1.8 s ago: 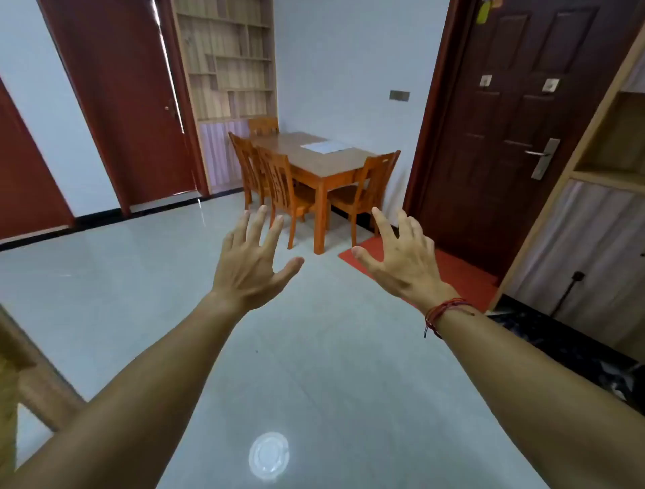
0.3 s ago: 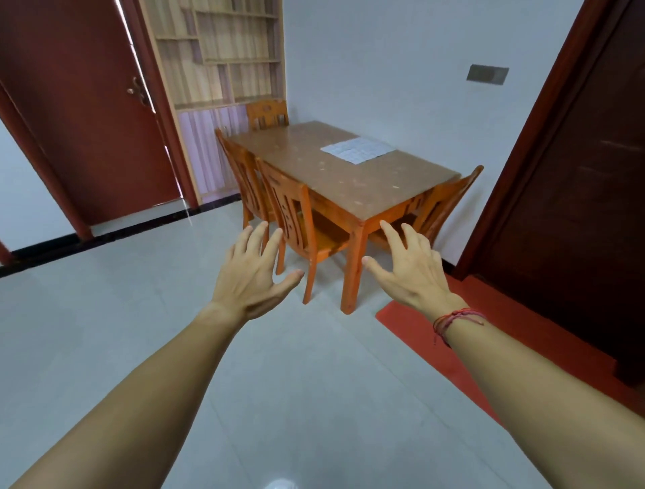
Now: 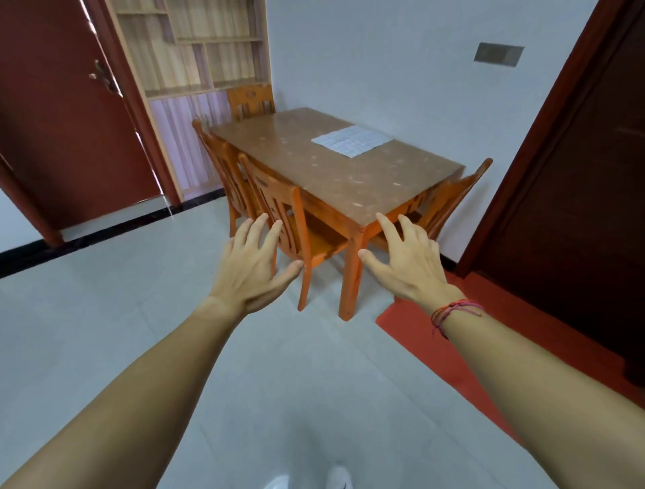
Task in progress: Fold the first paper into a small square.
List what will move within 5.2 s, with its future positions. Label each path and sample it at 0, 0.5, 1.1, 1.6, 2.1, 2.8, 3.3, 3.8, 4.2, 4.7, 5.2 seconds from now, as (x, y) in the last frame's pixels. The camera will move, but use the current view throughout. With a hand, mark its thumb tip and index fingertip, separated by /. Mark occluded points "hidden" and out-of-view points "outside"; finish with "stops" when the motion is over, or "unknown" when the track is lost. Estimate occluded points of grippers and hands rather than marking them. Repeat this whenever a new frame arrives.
white grid-patterned paper sheet: (352, 140) (352, 140) (352, 140) (352, 140) (352, 140) (352, 140) (352, 140) (352, 140) (348, 140) (346, 141) (337, 145)
left hand: (302, 257)/(276, 221) (311, 178)/(294, 158) (303, 142)/(293, 128) (309, 135)/(304, 125) (324, 126)/(319, 121) (332, 139)/(331, 134) (340, 147)/(338, 145) (340, 152)/(340, 148) (337, 148)/(337, 150) (326, 145)/(328, 146) (321, 140)/(319, 144)
right hand: (362, 247)/(381, 211) (350, 176)/(361, 157) (338, 145)/(347, 133) (341, 134)/(350, 126) (349, 128)/(356, 123) (348, 140)/(355, 135) (347, 149)/(353, 144) (347, 153)/(350, 150) (348, 150)/(349, 155) (348, 142)/(349, 145) (349, 156)/(350, 151)

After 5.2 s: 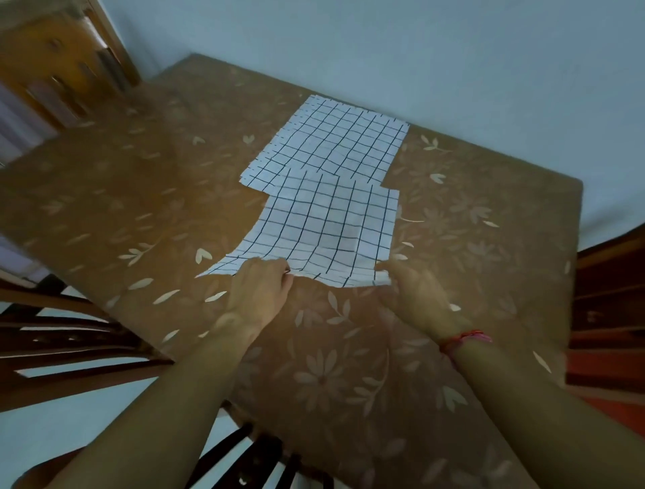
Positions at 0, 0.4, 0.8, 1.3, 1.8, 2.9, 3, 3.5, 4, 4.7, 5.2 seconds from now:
white grid-patterned paper sheet: (322, 228) (324, 266) (335, 314) (348, 321) (352, 298) stops
left hand: (289, 266)/(284, 272) (254, 328)/(258, 324) (246, 376)/(245, 382) (272, 310)/(274, 315) (299, 245)/(300, 250) (346, 392)/(339, 348) (345, 394)/(336, 351) (346, 386)/(336, 348) (315, 373)/(297, 334) (307, 367)/(291, 333) (361, 363)/(355, 329)
right hand: (379, 293)/(376, 268) (402, 327)/(417, 334) (427, 363)/(439, 362) (444, 337)/(454, 342) (422, 315)/(427, 313) (378, 355)/(386, 323) (363, 373)/(368, 342) (349, 375)/(355, 348) (368, 373)/(386, 334) (412, 363)/(432, 336) (434, 330)/(431, 321)

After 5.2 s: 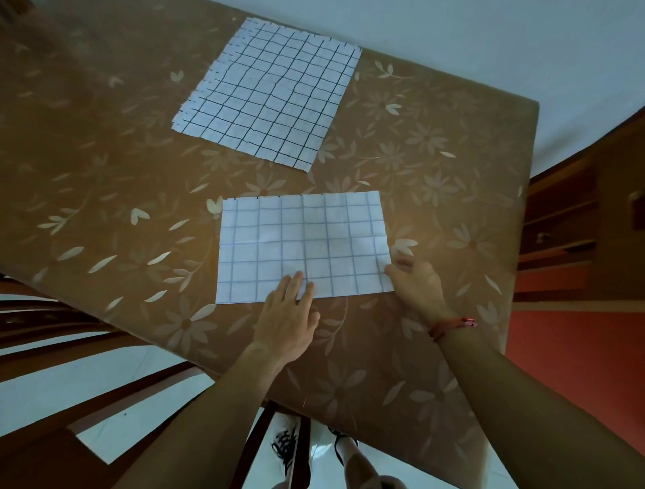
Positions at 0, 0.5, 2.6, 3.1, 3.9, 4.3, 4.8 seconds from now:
white grid-patterned paper sheet: (304, 247) (303, 246) hidden (329, 276) (326, 273) stops
right hand: (390, 267)/(388, 259) (386, 265)/(387, 273) unknown

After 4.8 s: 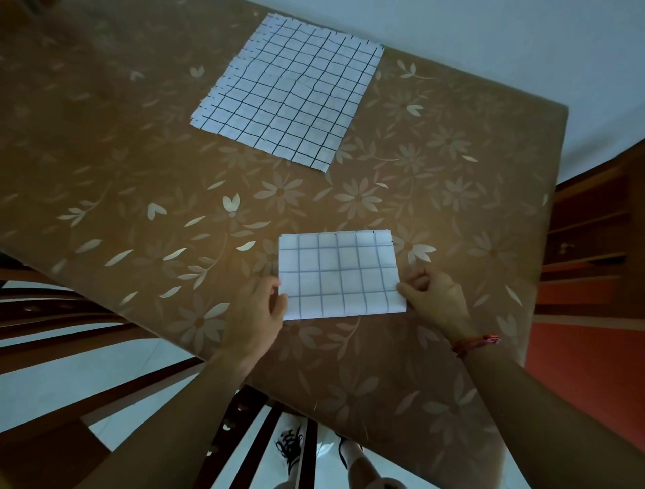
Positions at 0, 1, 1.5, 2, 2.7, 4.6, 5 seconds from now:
white grid-patterned paper sheet: (340, 274) (339, 272) (339, 274) (339, 273) (339, 273) (346, 305) (343, 310)
left hand: (285, 294)/(280, 285) (326, 348)/(319, 308) (301, 355)/(290, 316) (322, 335)/(316, 305) (343, 327)/(340, 293) (324, 348)/(323, 321) (300, 359)/(308, 332)
right hand: (400, 286)/(408, 285) (327, 343)/(328, 306) (358, 346)/(378, 309) (373, 324)/(386, 301) (405, 257)/(399, 269) (409, 336)/(405, 317) (393, 350)/(385, 340)

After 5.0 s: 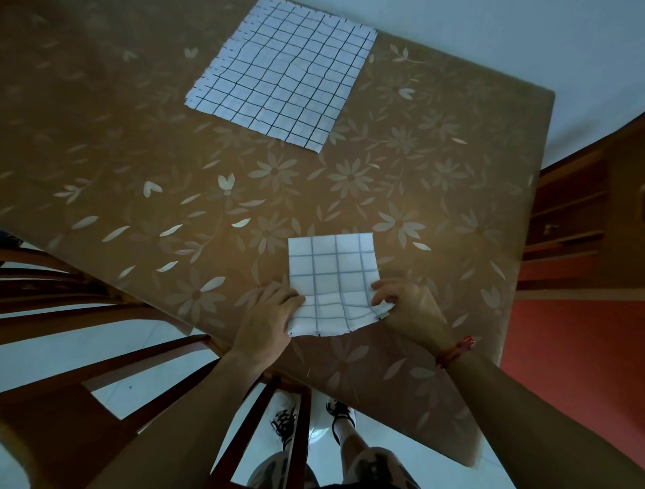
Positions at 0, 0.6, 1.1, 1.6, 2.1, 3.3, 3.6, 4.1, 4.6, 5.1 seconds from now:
white grid-patterned paper sheet: (335, 282) (334, 266) (333, 262) (332, 261) (335, 260) (330, 261) (332, 263) (333, 263) (335, 265) (349, 274)
left hand: (293, 329)/(301, 304) (293, 292)/(287, 300) (290, 275)/(287, 266) (294, 279)/(291, 254) (297, 273)/(289, 250) (322, 281)/(320, 266) (329, 299)/(328, 284) (326, 300)/(329, 285) (323, 302)/(325, 285) (326, 318)/(324, 283)
right hand: (382, 319)/(375, 310) (374, 284)/(370, 284) (372, 264)/(376, 269) (370, 250)/(377, 241) (304, 272)/(310, 245) (354, 251)/(361, 234) (348, 232)/(355, 235) (334, 231)/(361, 244) (353, 243)/(350, 244) (373, 292)/(372, 286)

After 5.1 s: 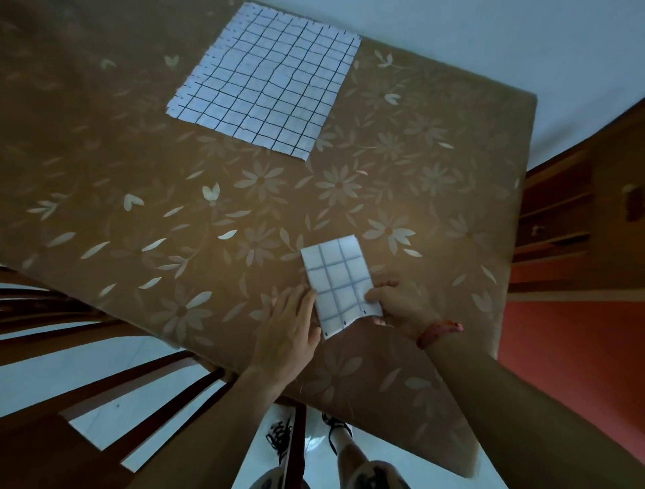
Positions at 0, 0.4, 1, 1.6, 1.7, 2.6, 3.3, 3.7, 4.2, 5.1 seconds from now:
white grid-patterned paper sheet: (340, 284) (338, 289) (339, 298) (337, 280) (337, 279) (339, 277) (335, 278) (335, 278) (347, 281) (425, 257)
left hand: (317, 330)/(314, 295) (310, 331)/(315, 304) (311, 324)/(312, 305) (306, 286)/(303, 298) (305, 284)/(304, 287) (312, 290)/(315, 258) (314, 286)/(315, 255) (318, 283)/(323, 251) (322, 268)/(322, 271) (391, 245)/(394, 235)
right hand: (365, 301)/(364, 295) (361, 309)/(362, 304) (384, 326)/(361, 305) (364, 293)/(373, 301) (365, 289)/(372, 296) (320, 282)/(324, 255) (347, 293)/(359, 263) (349, 291)/(356, 258) (367, 279)/(367, 259) (453, 266)/(460, 263)

